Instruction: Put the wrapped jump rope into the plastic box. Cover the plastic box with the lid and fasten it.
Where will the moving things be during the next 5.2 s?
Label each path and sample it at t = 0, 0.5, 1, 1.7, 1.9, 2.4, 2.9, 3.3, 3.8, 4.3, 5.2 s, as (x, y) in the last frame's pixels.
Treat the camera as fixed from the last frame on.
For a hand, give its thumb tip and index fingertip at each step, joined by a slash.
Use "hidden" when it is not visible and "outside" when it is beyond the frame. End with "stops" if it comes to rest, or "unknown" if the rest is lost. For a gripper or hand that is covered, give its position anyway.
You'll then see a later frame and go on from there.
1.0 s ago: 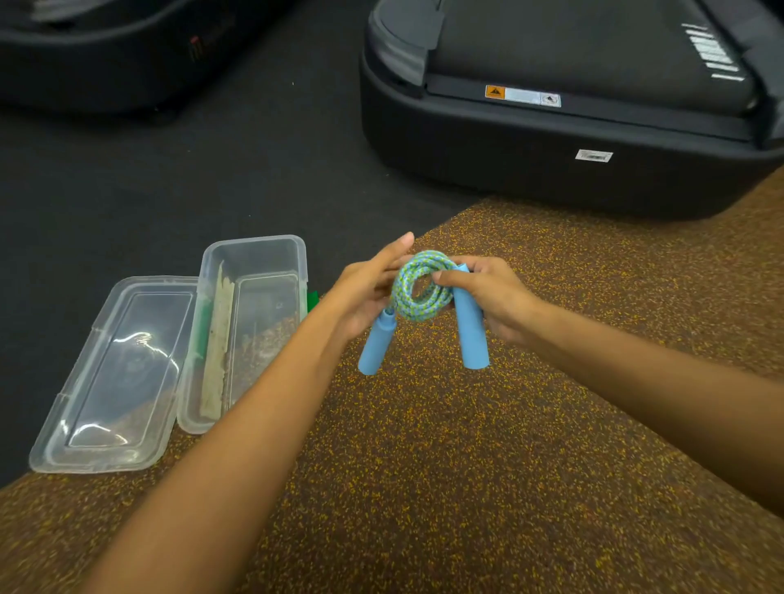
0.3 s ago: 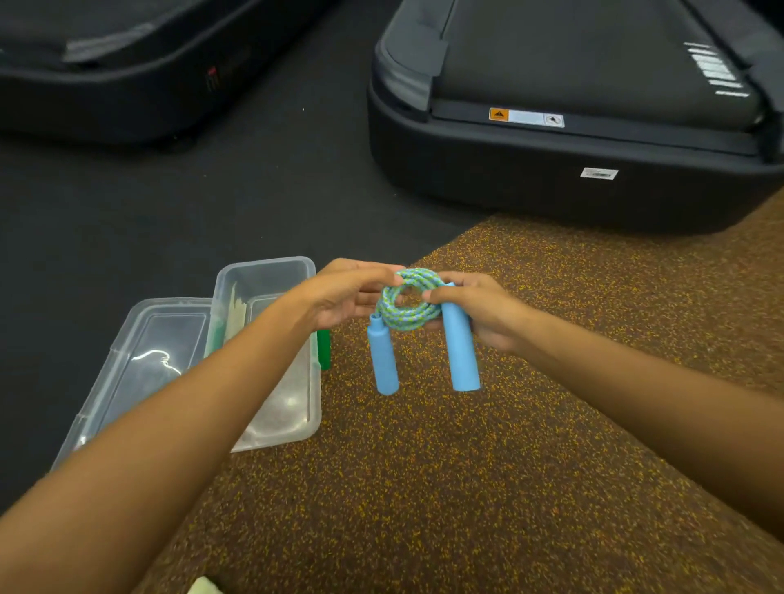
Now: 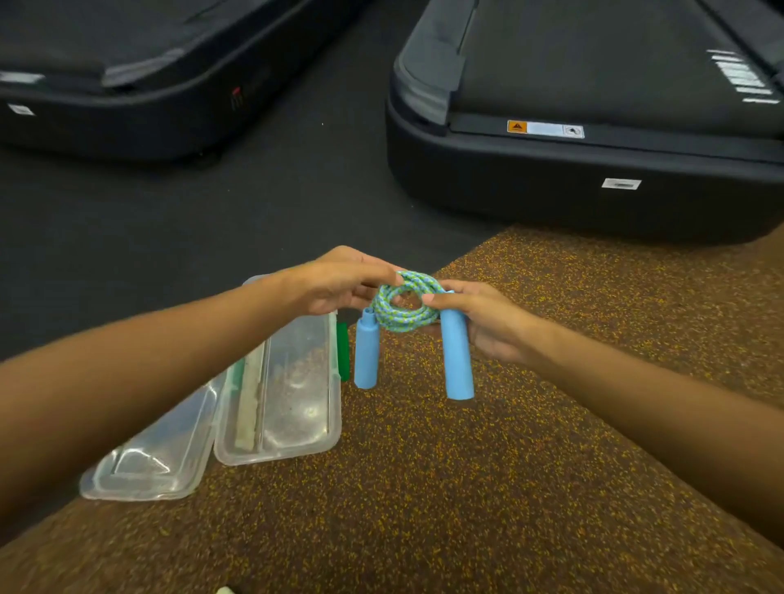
green jump rope with blue handles: (408, 321) (298, 334) (273, 361) (288, 381) (289, 382) (284, 380) stops
clear plastic lid: (169, 423) (169, 423) (169, 423) (169, 423) (169, 423) (169, 423) (169, 423) (159, 403) (161, 405) (135, 375) (227, 341)
left hand: (399, 283)/(409, 279) (295, 298)/(312, 294) (267, 334)/(281, 331) (282, 344)/(291, 347) (280, 345)/(290, 345) (284, 347)/(291, 338) (157, 326)/(171, 317) (134, 389)/(134, 379) (129, 395)/(134, 388) (121, 338)/(138, 336) (213, 307)/(210, 298)
right hand: (420, 301)/(409, 295) (318, 313)/(311, 292) (293, 327)/(286, 330) (305, 342)/(303, 349) (303, 342)/(302, 346) (303, 343)/(307, 327) (185, 349)/(183, 321) (182, 395)/(198, 368) (186, 403)/(208, 370) (191, 366)/(207, 349) (271, 294)/(278, 285)

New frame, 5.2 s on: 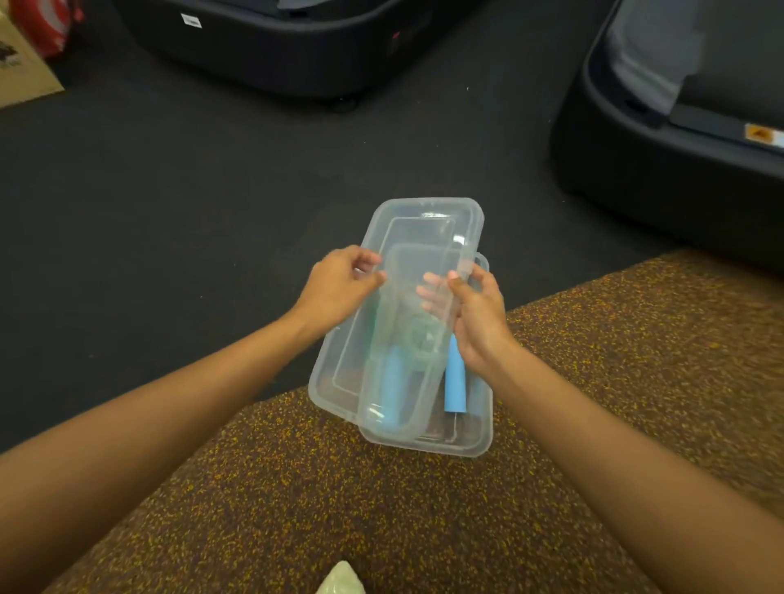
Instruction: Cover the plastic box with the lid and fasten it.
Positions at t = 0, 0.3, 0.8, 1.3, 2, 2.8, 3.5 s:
clear plastic lid: (399, 314) (420, 328) (430, 338) (432, 343) stops
left hand: (385, 272)/(378, 260) (380, 297)/(374, 299) (387, 307)/(381, 304) (384, 312)/(382, 310) (388, 315)/(381, 311) (389, 324)/(370, 302) (393, 342)/(373, 300)
right hand: (450, 272)/(456, 263) (476, 282)/(471, 273) (483, 313)/(473, 298) (485, 313)/(479, 307) (481, 311)/(476, 306) (484, 337)/(503, 312) (474, 356)/(491, 314)

